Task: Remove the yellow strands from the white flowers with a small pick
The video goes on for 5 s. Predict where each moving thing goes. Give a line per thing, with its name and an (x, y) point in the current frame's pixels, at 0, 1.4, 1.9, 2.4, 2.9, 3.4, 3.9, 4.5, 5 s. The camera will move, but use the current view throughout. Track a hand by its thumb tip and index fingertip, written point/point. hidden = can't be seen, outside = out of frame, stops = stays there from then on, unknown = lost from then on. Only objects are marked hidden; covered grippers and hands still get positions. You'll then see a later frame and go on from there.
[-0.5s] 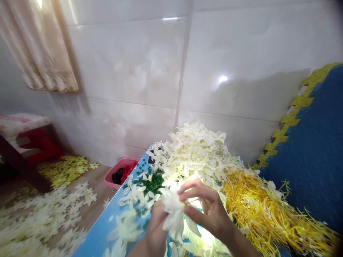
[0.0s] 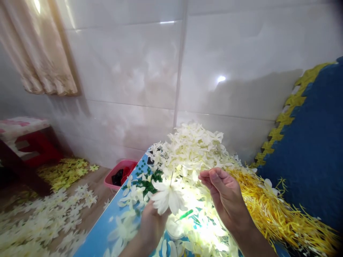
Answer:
layered white flower: (168, 196) (173, 206) (175, 207) (170, 193) (166, 193) (162, 194) (161, 193) (169, 198) (172, 208)
pink-handled pick: (171, 178) (190, 201) (190, 202) (183, 191) (177, 183) (174, 181) (173, 182) hidden hidden
left hand: (165, 197)/(171, 195) (167, 208)/(169, 205) (171, 212)/(178, 213) unknown
right hand: (209, 171)/(209, 174) (196, 187)/(197, 178) (195, 188)/(201, 181) (174, 220)/(171, 212) (180, 213)/(169, 209) (181, 214)/(165, 207) (180, 212)/(166, 213) (183, 195)/(180, 194) (177, 198)/(176, 203)

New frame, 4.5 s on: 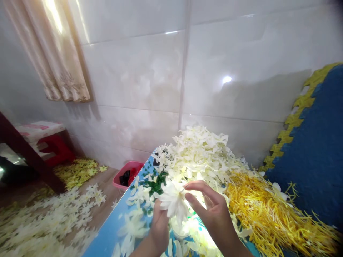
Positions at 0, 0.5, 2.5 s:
layered white flower: (174, 198) (177, 206) outside
left hand: (169, 203)/(173, 198) (173, 206)/(178, 198) outside
right hand: (187, 195)/(184, 194) (181, 197)/(180, 201) unknown

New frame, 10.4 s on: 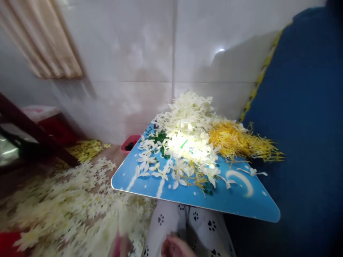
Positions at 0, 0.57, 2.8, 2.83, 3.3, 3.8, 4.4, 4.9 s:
pink-handled pick: hidden (204, 243) hidden hidden hidden (165, 166) (168, 170) (184, 143)

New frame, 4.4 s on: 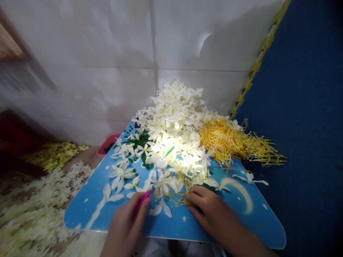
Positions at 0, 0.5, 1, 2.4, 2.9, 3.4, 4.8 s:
pink-handled pick: (147, 195) (168, 155) (172, 161) hidden hidden (164, 159) (147, 142)
yellow stamen strand: hidden hidden (196, 151) (190, 157) (185, 169) (166, 158) (151, 138)
left hand: (151, 201)/(151, 200) (167, 160)/(169, 159) (169, 165)/(174, 161) unknown
right hand: (193, 204)/(186, 205) (198, 162)/(194, 150) (201, 150)/(199, 141) (195, 154)/(194, 152) (186, 174)/(187, 170) (189, 168)/(185, 165) unknown

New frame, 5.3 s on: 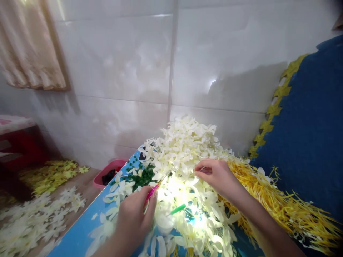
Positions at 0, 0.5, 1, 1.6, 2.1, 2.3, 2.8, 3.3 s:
pink-handled pick: (153, 191) (152, 190) (152, 190) (153, 190) (156, 194) (165, 215) (135, 176) (170, 242)
yellow stamen strand: (158, 185) (157, 183) (158, 183) (158, 185) (162, 190) (170, 214) (140, 171) (177, 238)
white petal piece: (195, 176) (192, 170) (212, 159) hidden hidden hidden hidden hidden
left hand: (155, 194)/(156, 194) (155, 194)/(155, 194) (154, 194)/(155, 194) (157, 193)/(157, 193) (159, 199)/(161, 199) (160, 220)/(168, 221) (139, 186)/(138, 186) (163, 249)/(168, 256)
right hand: (197, 171)/(195, 173) (202, 163)/(201, 162) (217, 162)/(205, 158) (206, 170)/(208, 168) (211, 168)/(208, 170) (207, 170)/(205, 172) (221, 173)/(214, 169) (212, 227)/(210, 226)

